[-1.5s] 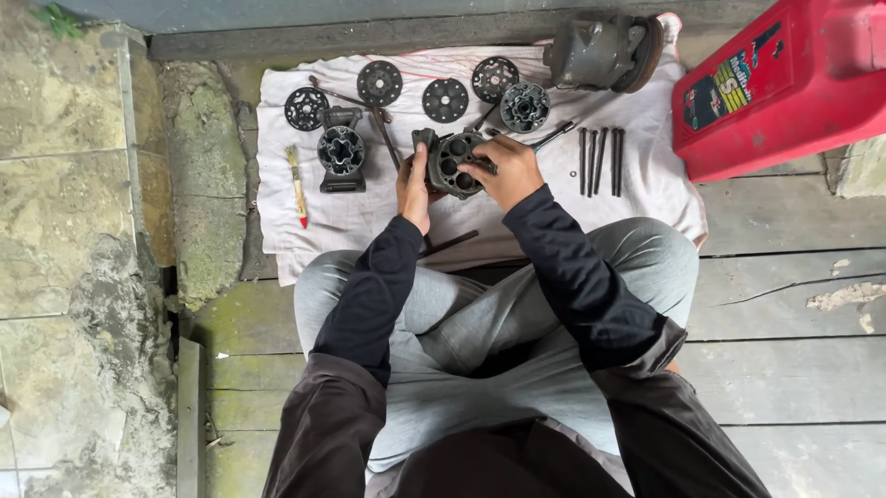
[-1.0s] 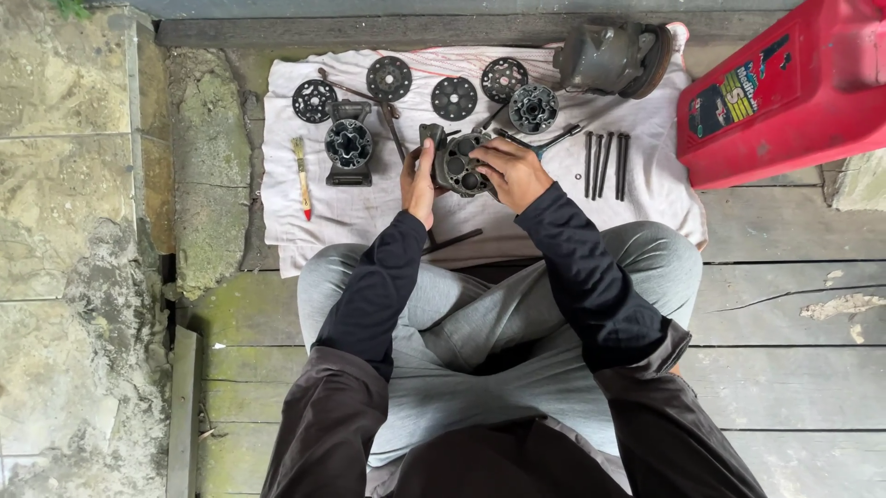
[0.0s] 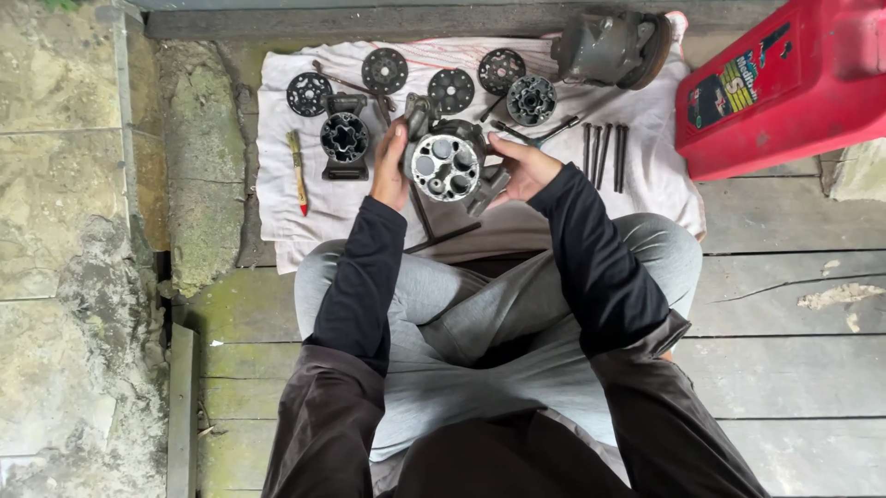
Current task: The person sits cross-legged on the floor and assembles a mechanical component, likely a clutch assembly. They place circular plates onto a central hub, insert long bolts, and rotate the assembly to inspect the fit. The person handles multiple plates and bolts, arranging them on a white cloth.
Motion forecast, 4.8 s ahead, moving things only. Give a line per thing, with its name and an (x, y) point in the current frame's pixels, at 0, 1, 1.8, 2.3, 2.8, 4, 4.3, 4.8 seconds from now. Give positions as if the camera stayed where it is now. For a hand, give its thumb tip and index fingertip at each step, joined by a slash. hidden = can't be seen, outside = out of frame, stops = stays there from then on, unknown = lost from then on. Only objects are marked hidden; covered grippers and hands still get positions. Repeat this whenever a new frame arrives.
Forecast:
gray metal compressor cylinder block: (446, 162) (459, 154) (464, 153) (472, 162) (471, 163) (475, 168) (474, 156) (468, 148)
left hand: (401, 127)/(412, 113) (437, 143)/(429, 123) (471, 189)/(439, 126) (471, 193)/(459, 134) (466, 195)/(452, 123) (444, 157)/(441, 170) (452, 160)/(436, 147) (457, 175)/(427, 123)
right hand: (487, 129)/(471, 149) (481, 146)/(489, 134) (508, 154)/(482, 118) (483, 130)/(487, 125) (478, 127)/(488, 130) (480, 137)/(488, 127) (491, 148)/(488, 113) (499, 156)/(485, 107)

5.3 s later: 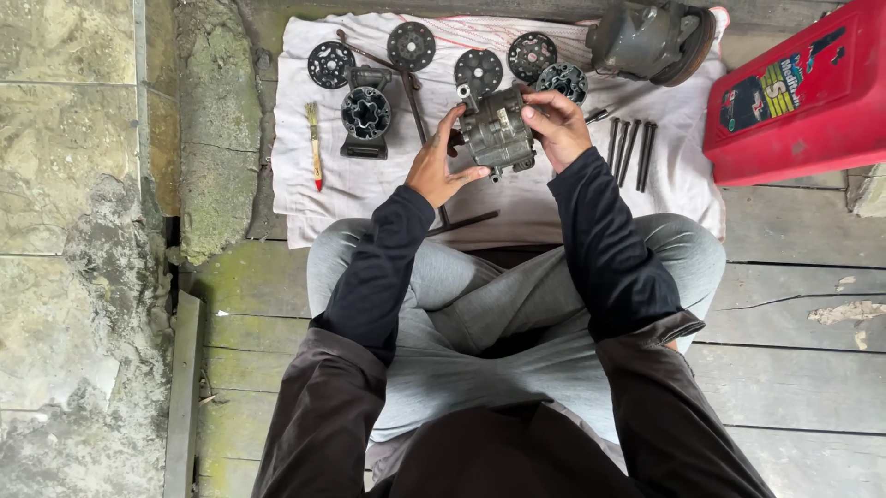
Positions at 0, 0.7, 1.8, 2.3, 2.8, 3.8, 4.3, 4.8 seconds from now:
gray metal compressor cylinder block: (496, 133) (491, 134) (490, 143) (487, 143) (488, 154) (495, 141) (496, 142) (500, 135)
left hand: (488, 176)/(461, 107) (486, 173)/(457, 102) (442, 158)/(448, 114) (470, 124)/(457, 126) (490, 178)/(460, 135) (482, 194)/(471, 114) (479, 191)/(473, 115) (473, 190)/(473, 110)
right hand: (525, 113)/(528, 102) (514, 124)/(519, 83) (508, 161)/(516, 110) (510, 112)/(515, 103) (501, 161)/(518, 125) (504, 181)/(529, 94) (504, 174)/(533, 96) (507, 172)/(537, 89)

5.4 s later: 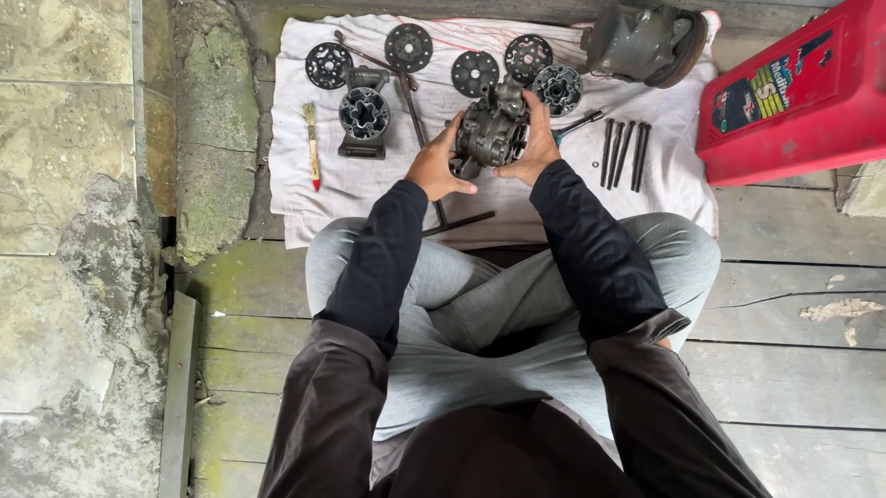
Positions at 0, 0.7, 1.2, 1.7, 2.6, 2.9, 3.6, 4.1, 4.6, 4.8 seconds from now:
gray metal compressor cylinder block: (490, 133) (493, 138) (498, 142) (494, 137) (499, 139) (499, 138) (498, 145) (491, 149) stops
left hand: (471, 191)/(461, 110) (457, 117)/(455, 107) (486, 159)/(442, 124) (494, 171)/(462, 110) (473, 141)/(465, 136) (485, 160)/(459, 94) (468, 125)/(467, 142) (463, 114)/(476, 115) (468, 133)/(471, 126) (470, 131)/(471, 118)
right hand: (494, 167)/(523, 88) (507, 170)/(516, 94) (505, 132)/(522, 102) (514, 134)/(507, 85) (512, 122)/(516, 89) (519, 128)/(513, 90) (525, 141)/(507, 99) (515, 149)/(502, 106) (512, 150)/(497, 110) (519, 147)/(502, 109)

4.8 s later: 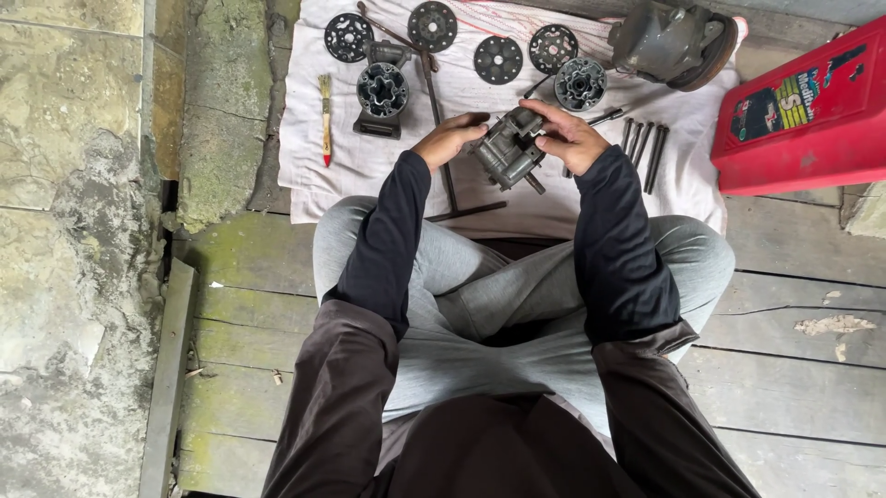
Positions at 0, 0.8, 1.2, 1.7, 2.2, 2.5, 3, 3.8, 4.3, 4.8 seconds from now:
gray metal compressor cylinder block: (509, 148) (503, 139) (496, 133) (492, 125) (491, 125) (482, 129) (485, 124) (498, 122) (487, 116) (496, 114)
left hand: (488, 126)/(488, 112) (489, 123)/(489, 113) (484, 132)/(460, 67) (486, 124)/(460, 88) (490, 131)/(461, 97) (489, 125)/(472, 108) (492, 115)/(471, 112) (487, 91)/(486, 92) (474, 83)/(475, 87) (483, 82)/(482, 88)
right hand: (536, 146)/(523, 105) (495, 171)/(533, 126) (516, 171)/(515, 108) (526, 155)/(519, 86) (525, 133)/(519, 96) (532, 142)/(510, 101) (520, 117)/(514, 111) (529, 111)/(525, 108) (530, 101)/(521, 96) (536, 93)/(512, 86)

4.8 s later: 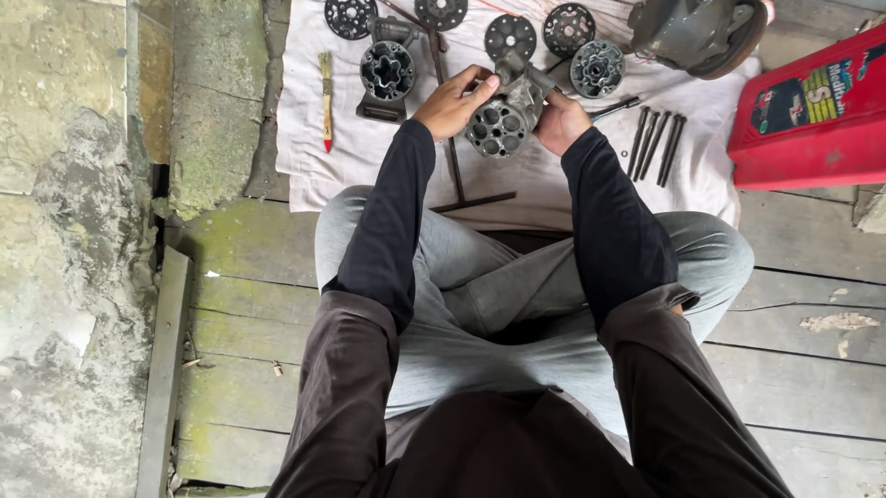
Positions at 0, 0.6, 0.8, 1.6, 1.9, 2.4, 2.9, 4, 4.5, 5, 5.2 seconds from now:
gray metal compressor cylinder block: (504, 112) (499, 111) (500, 109) (508, 102) (513, 105) (517, 109) (530, 97) (538, 114) stops
T-handle socket wrench: (451, 145) (451, 145) (451, 145) (451, 145) (451, 145) (449, 128) (475, 95) (706, 232) (618, 214) (620, 204) (625, 185)
left hand: (493, 82)/(490, 86) (484, 74)/(482, 79) (481, 68)/(478, 65) (453, 137)/(441, 132) (453, 125)/(433, 120) (440, 120)/(431, 116) (438, 88)/(438, 79) (484, 116)/(500, 105) (499, 144)/(516, 138) (475, 111)/(514, 127) (389, 99)/(485, 127)
right hand: (545, 90)/(520, 81) (540, 88)/(521, 87) (547, 82)/(524, 80) (521, 88)/(539, 61) (523, 90)/(541, 62) (527, 94)/(537, 61) (554, 89)/(553, 55) (583, 72)/(591, 59) (588, 70)/(574, 77) (590, 67)/(578, 71) (599, 69)/(586, 72)

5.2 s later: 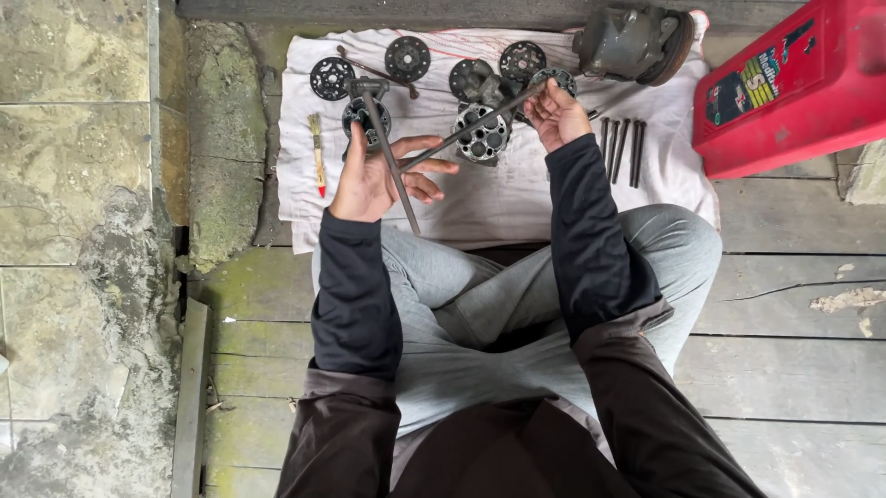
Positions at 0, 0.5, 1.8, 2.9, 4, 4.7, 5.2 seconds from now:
T-handle socket wrench: (454, 137) (445, 132) (418, 100) (419, 99) (415, 139) stops
left hand: (348, 126)/(440, 141) (398, 156)/(415, 149) (391, 106)/(386, 97) (430, 114)/(425, 98) (402, 189)/(390, 195) (414, 152)/(405, 156) (412, 134)/(399, 117)
right hand: (555, 82)/(544, 87) (535, 88)/(530, 85) (514, 102)/(514, 87) (473, 145)/(470, 130) (435, 210)/(438, 207) (453, 190)/(461, 191) (537, 146)/(540, 129)

